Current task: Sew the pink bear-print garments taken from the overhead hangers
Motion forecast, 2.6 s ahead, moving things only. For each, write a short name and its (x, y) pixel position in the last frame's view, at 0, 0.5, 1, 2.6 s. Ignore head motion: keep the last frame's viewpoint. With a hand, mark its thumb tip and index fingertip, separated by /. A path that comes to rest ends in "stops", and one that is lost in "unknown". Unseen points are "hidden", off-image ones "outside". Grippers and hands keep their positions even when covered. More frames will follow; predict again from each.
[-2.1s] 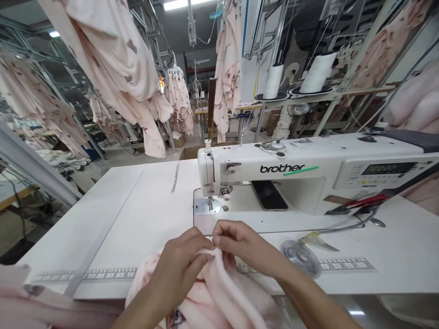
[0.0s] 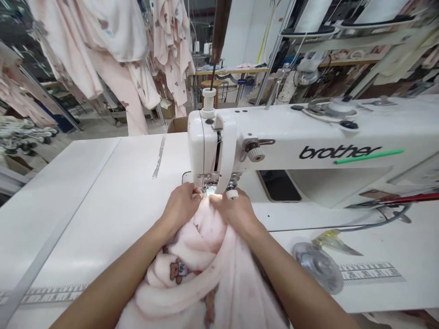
right hand: (214, 195)/(216, 199) (217, 195)/(216, 199) (215, 193)/(215, 198) (219, 188)/(218, 189)

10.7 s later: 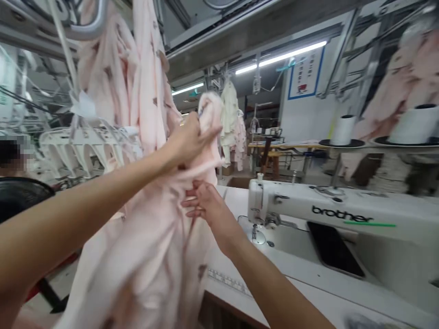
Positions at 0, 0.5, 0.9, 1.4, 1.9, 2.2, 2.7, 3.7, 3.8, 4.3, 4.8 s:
pink bear-print fleece garment: (161, 233) (220, 280) (248, 301) (244, 313) (246, 315) (245, 314) (242, 304) (249, 310) (250, 309) (253, 294) (250, 293)
right hand: (193, 195)/(186, 196) (255, 250)/(252, 256) (271, 263)/(269, 273) (271, 273)/(268, 284) (261, 255)/(264, 262) (249, 251)/(250, 256) (259, 242)/(255, 252) (265, 234)/(266, 238) stops

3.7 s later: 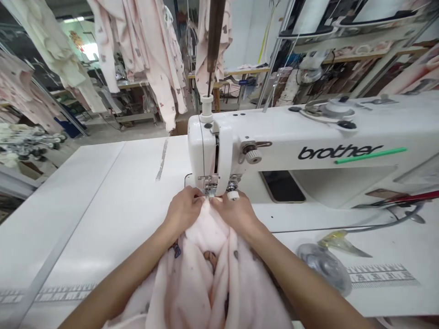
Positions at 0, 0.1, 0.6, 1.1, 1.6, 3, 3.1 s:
pink bear-print fleece garment: (208, 272) (208, 271) (209, 254) (207, 254) (203, 256) (209, 250) (209, 250)
right hand: (215, 198)/(216, 200) (215, 196)/(217, 200) (217, 198)/(217, 202) (218, 196)/(216, 200) (219, 192)/(216, 193) (228, 185)/(225, 191) (228, 185)/(225, 191)

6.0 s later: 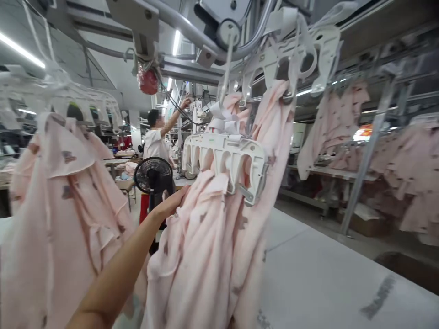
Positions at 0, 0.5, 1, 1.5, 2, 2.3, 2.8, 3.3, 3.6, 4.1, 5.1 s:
pink bear-print fleece garment: (189, 256) (217, 261) (316, 281) outside outside outside hidden outside outside outside outside

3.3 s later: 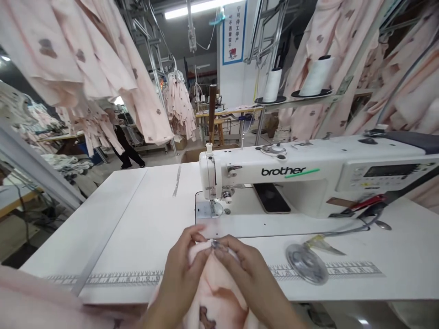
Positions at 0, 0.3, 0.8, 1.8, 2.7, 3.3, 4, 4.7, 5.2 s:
pink bear-print fleece garment: (214, 294) (209, 275) (210, 269) (219, 284) (217, 274) (216, 279) (217, 279) (217, 286) (215, 276)
left hand: (203, 245)/(206, 232) (213, 229)/(214, 229) (213, 213)/(214, 216) (208, 207)/(212, 208) (207, 205)/(210, 207) (207, 204)/(209, 206) stops
right hand: (215, 249)/(214, 260) (217, 228)/(218, 235) (218, 212)/(221, 219) (223, 208)/(224, 211) (223, 207)/(223, 211) (223, 205)/(222, 209) stops

